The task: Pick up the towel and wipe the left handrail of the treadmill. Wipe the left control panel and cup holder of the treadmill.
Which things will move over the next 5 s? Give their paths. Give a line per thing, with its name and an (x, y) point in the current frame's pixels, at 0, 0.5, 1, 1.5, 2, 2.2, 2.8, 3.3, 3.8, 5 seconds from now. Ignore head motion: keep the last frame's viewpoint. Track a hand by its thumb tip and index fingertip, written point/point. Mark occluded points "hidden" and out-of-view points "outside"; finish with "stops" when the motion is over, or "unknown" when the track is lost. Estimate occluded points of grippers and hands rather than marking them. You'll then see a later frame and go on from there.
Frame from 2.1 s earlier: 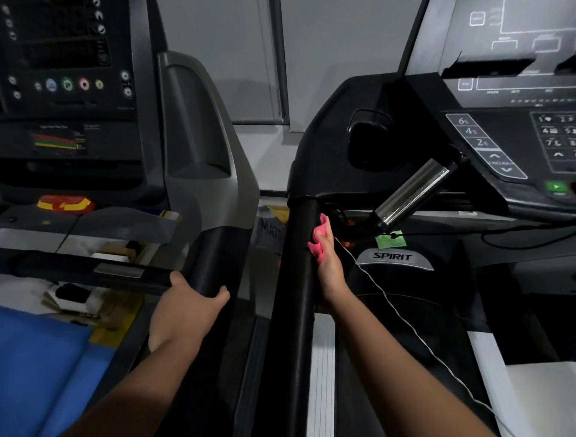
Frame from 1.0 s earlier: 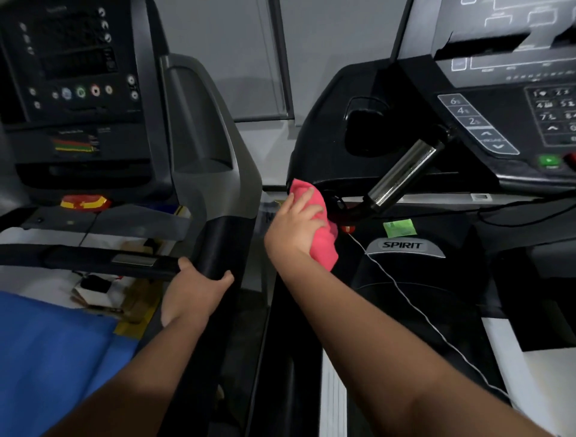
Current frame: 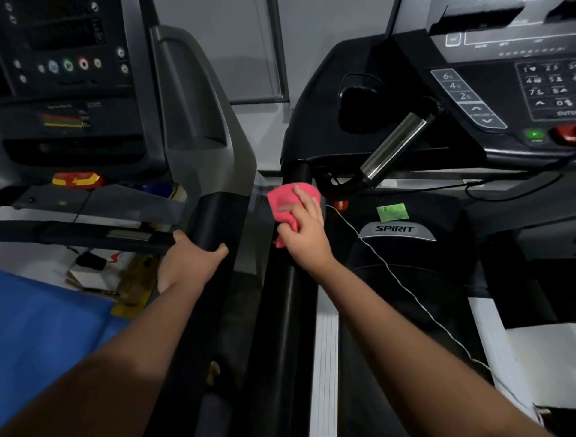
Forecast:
pink towel: (290, 205) (295, 224) (303, 327) (457, 124) (463, 241) (471, 237) (464, 132) (423, 115) (512, 138) outside
left hand: (222, 244)/(187, 241) (223, 244)/(183, 239) (221, 246)/(182, 242) (222, 247)/(184, 242) (215, 235)/(181, 232) (255, 220)/(235, 211) (471, 62)/(443, 66) (452, 49)/outside outside outside
right hand: (279, 226)/(271, 222) (275, 240)/(279, 207) (302, 269)/(285, 292) (461, 54)/(496, 62) (462, 211)/(454, 206) (463, 200)/(457, 190) (469, 78)/(471, 72) (434, 92)/(418, 83) (541, 99)/(566, 62) outside

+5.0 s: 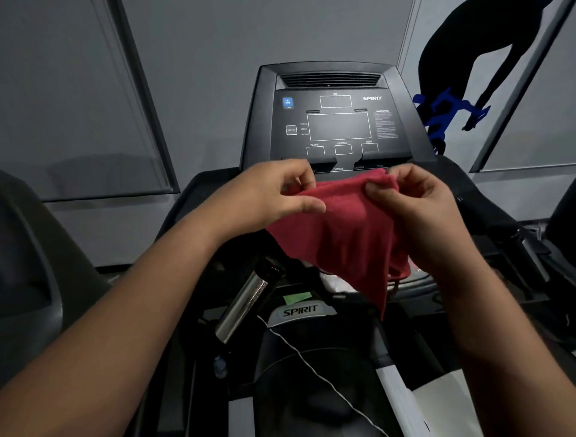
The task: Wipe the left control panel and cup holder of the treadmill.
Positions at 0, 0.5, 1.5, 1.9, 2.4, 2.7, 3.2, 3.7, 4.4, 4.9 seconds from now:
pink towel: (349, 230) (297, 277) (269, 294) (292, 282) (277, 294) (280, 275) (291, 293) (292, 274) (284, 270) (300, 291)
left hand: (333, 208)/(311, 198) (263, 259)/(261, 250) (302, 254)/(284, 254) (316, 246)/(316, 264) (314, 256)/(293, 253) (303, 284)/(297, 269) (295, 294)/(302, 270) (285, 275)/(282, 256) (280, 273)/(277, 250) (315, 271)/(307, 283)
right hand: (365, 189)/(386, 185) (276, 264)/(282, 232) (313, 246)/(302, 238) (298, 250)/(299, 239) (313, 252)/(302, 237) stops

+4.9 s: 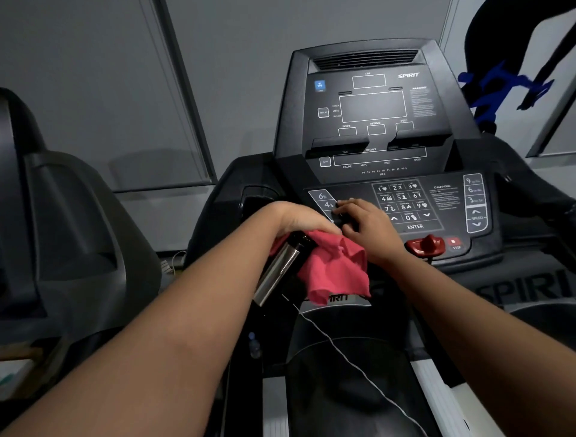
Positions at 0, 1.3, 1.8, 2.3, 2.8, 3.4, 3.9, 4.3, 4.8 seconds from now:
pink towel: (330, 263) (301, 246) (311, 268) (318, 269) (325, 248) (324, 243) (318, 256) (306, 243) (326, 251)
left hand: (345, 244)/(337, 256) (336, 247)/(323, 232) (328, 269)/(316, 251) (338, 266)/(313, 256) (328, 206)/(312, 229) (335, 248)/(315, 226) (321, 207)/(334, 224) (339, 242)/(316, 237) (321, 241)/(318, 231)

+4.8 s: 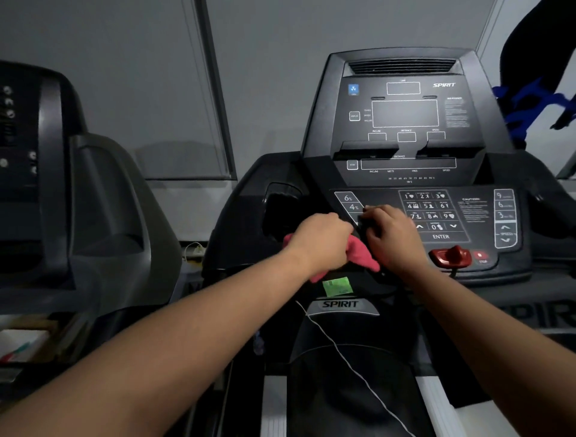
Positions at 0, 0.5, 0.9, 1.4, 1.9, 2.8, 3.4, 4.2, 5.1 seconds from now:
pink towel: (349, 251) (346, 246) (329, 250) (341, 237) (352, 265) (338, 256) (324, 239) (324, 267) (303, 265)
left hand: (346, 242)/(343, 232) (359, 216)/(364, 226) (344, 213)/(346, 233) (349, 238)/(336, 232) (363, 264)/(346, 259) (361, 248)/(353, 235) (348, 242)/(325, 237) (340, 266)/(342, 252) (306, 284)/(286, 267)
right hand: (370, 229)/(362, 219) (364, 223)/(367, 215) (372, 227)/(363, 220) (370, 229)/(365, 217) (374, 229)/(366, 220) (374, 229)/(366, 219) (375, 225)/(366, 219) (359, 235)/(352, 227) (365, 238)/(357, 230)

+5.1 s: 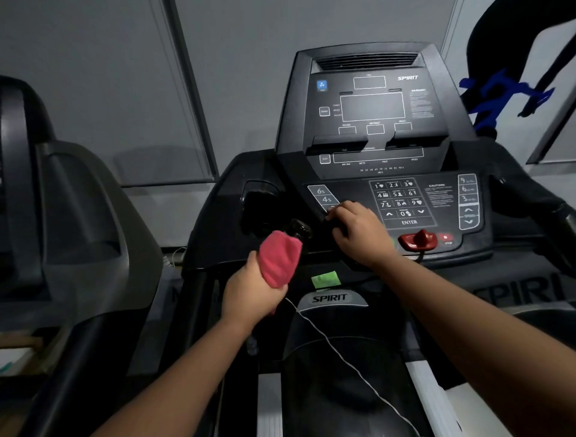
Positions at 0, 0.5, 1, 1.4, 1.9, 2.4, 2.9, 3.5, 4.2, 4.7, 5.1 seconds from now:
pink towel: (279, 259) (322, 222) (309, 242) (278, 275) (311, 226) (293, 242) (313, 238) (307, 230) (320, 236) (296, 267) (311, 258)
left hand: (283, 277)/(263, 262) (329, 225)/(319, 221) (293, 268)/(279, 225) (299, 268)/(291, 267) (326, 229)/(315, 223) (307, 252)/(290, 241) (333, 225)/(339, 222) (300, 245)/(283, 228) (329, 243)/(319, 251) (288, 293)/(293, 275) (313, 268)/(311, 256)
right hand: (336, 228)/(330, 222) (337, 228)/(340, 223) (339, 226)/(334, 219) (338, 224)/(335, 219) (337, 222)/(341, 220) stops

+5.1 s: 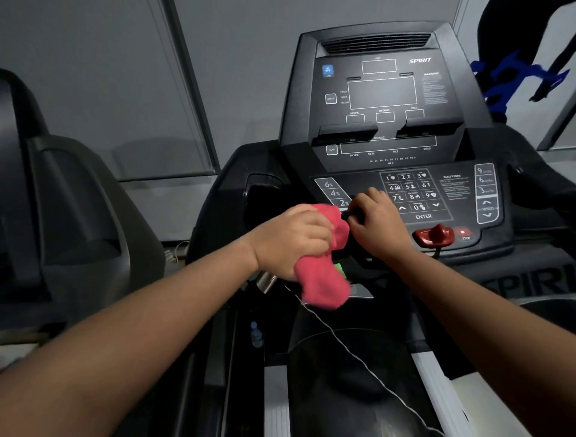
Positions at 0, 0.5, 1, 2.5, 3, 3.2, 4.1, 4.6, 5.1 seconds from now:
pink towel: (321, 257) (295, 252) (273, 291) (252, 301) (265, 284) (264, 284) (255, 297) (274, 275) (298, 247)
left hand: (323, 267)/(321, 255) (307, 275)/(278, 243) (270, 323)/(267, 298) (239, 319)/(246, 305) (285, 319)/(273, 275) (267, 319)/(257, 267) (262, 321)/(257, 299) (291, 314)/(277, 262) (327, 265)/(304, 259)

